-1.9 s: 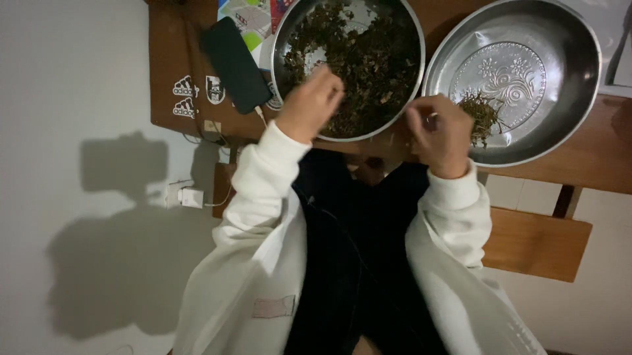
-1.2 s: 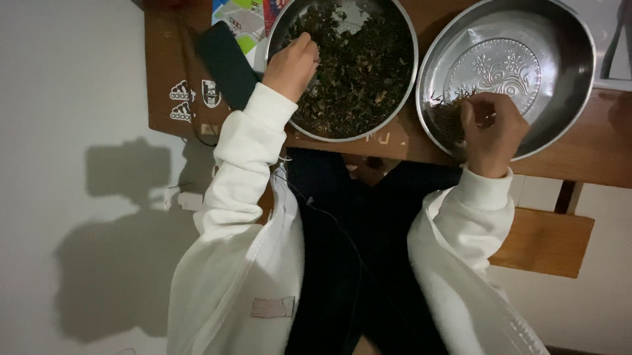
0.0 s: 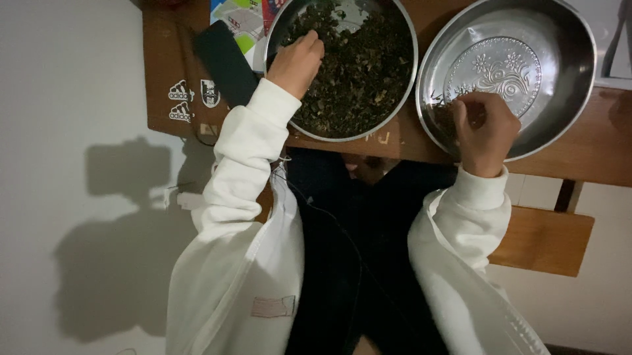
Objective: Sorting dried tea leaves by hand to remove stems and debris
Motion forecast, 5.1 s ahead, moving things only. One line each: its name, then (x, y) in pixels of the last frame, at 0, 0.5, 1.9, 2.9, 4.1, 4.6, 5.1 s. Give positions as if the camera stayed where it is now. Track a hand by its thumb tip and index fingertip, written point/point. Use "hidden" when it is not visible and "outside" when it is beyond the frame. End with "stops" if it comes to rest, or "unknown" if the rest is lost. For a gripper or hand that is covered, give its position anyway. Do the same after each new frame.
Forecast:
left hand: (310, 60)/(314, 59) (319, 63)/(319, 56) (296, 61)/(303, 63) (321, 61)/(327, 62) (319, 65)/(332, 59) (322, 61)/(327, 61) (317, 65)/(330, 57)
right hand: (463, 103)/(463, 101) (458, 102)/(462, 102) (444, 104)/(445, 104) (442, 101)/(445, 104) (442, 103)/(445, 104) (439, 106)/(441, 106) (436, 105)/(439, 106)

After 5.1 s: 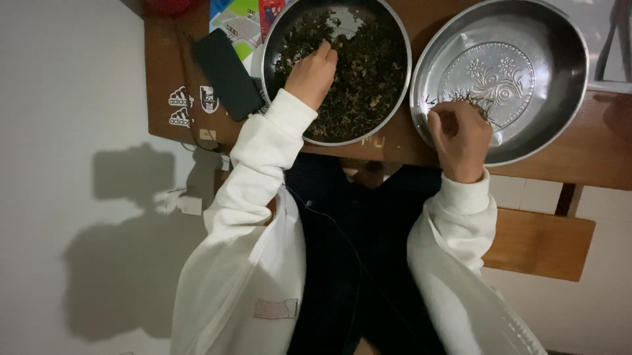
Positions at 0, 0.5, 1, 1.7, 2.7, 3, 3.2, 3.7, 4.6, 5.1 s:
left hand: (317, 72)/(329, 64) (322, 70)/(330, 66) (327, 68)/(327, 62) (341, 125)/(343, 120) (346, 150)/(347, 154) (348, 150)/(345, 152) (346, 149)/(344, 153) (337, 144)/(332, 146) (307, 115)/(304, 118) (313, 116)/(310, 117)
right hand: (434, 111)/(436, 112) (428, 115)/(431, 114) (428, 112)/(432, 114) (360, 130)/(362, 125) (355, 150)/(356, 148) (354, 151)/(356, 149) (368, 152)/(375, 148) (450, 136)/(456, 141) (501, 133)/(500, 140) (489, 131)/(495, 141)

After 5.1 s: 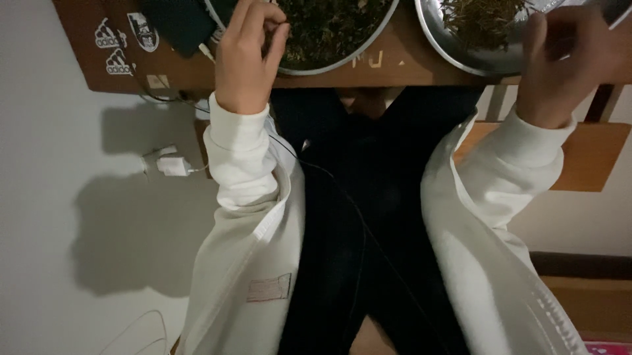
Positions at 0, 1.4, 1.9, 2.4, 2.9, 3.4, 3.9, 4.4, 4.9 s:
left hand: (285, 22)/(279, 23) (293, 27)/(283, 8) (305, 27)/(295, 12) (301, 17)/(293, 12) (355, 44)/(348, 33) (346, 23)/(343, 3) (330, 24)/outside (326, 31)/outside outside
right hand: (538, 7)/(545, 22) (520, 17)/(522, 26) (496, 13)/(505, 23) (486, 12)/(495, 21) (443, 29)/(457, 20) (439, 30)/(444, 28) (431, 27)/(446, 29) (425, 37)/(435, 34) (280, 122)/(286, 87)

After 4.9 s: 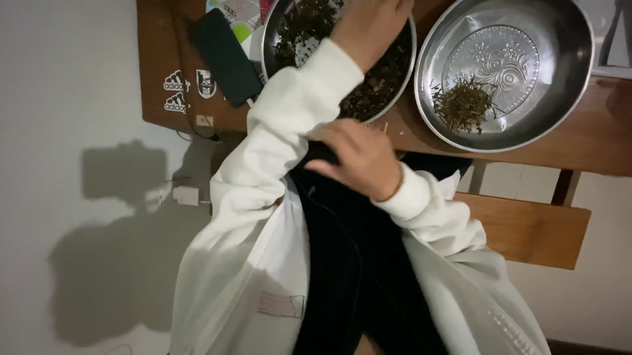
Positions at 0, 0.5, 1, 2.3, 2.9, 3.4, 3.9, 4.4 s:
left hand: (371, 52)/(399, 23) (340, 15)/(350, 11) (236, 60)/(199, 52) (230, 54)/(188, 40) (232, 63)/(189, 50) (229, 52)/(181, 41) (229, 54)/(189, 36) (234, 52)/(218, 44)
right hand: (305, 159)/(315, 133) (288, 154)/(297, 152) (370, 123)/(372, 125) (383, 125)/(386, 127) stops

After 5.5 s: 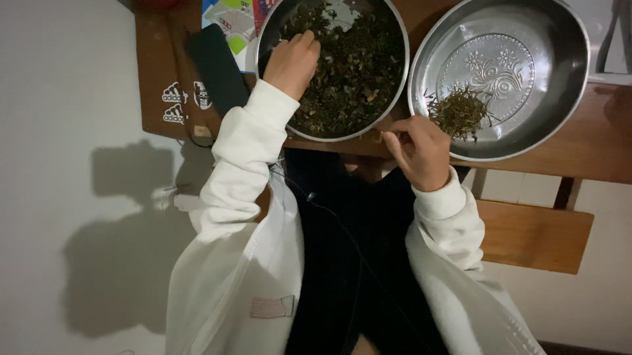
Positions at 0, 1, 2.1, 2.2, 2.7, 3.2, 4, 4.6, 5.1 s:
left hand: (301, 62)/(311, 56) (305, 63)/(319, 51) (328, 95)/(329, 95) (335, 106)/(336, 102) (346, 121)/(348, 117) (355, 125)/(355, 118) (357, 62)/(353, 53) (359, 48)/(357, 41) (350, 57)/(346, 56)
right hand: (387, 131)/(392, 132) (390, 131)/(394, 133) (355, 107)/(359, 103) (348, 107)/(351, 101) (351, 116)/(354, 114) (358, 122)/(360, 118) (441, 105)/(447, 101) (451, 102)/(453, 99) (433, 105)/(435, 104)

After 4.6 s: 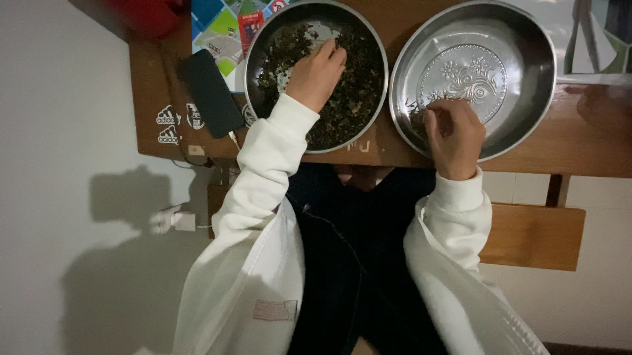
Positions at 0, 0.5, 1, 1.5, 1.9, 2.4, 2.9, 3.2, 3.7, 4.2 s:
left hand: (341, 66)/(338, 60) (332, 75)/(329, 74) (338, 110)/(335, 114) (336, 120)/(334, 120) (336, 120)/(336, 124) (336, 121)/(336, 119) (336, 125)/(338, 116) (332, 124)/(333, 119) (317, 120)/(311, 120) (318, 121)/(314, 123)
right hand: (429, 111)/(431, 108) (413, 115)/(415, 113) (348, 117)/(350, 105) (344, 118)/(344, 115) (345, 120)/(345, 122) (348, 117)/(350, 124) (343, 123)/(342, 117) (343, 124)/(340, 117) (350, 128)/(352, 123) (353, 126)/(356, 122)

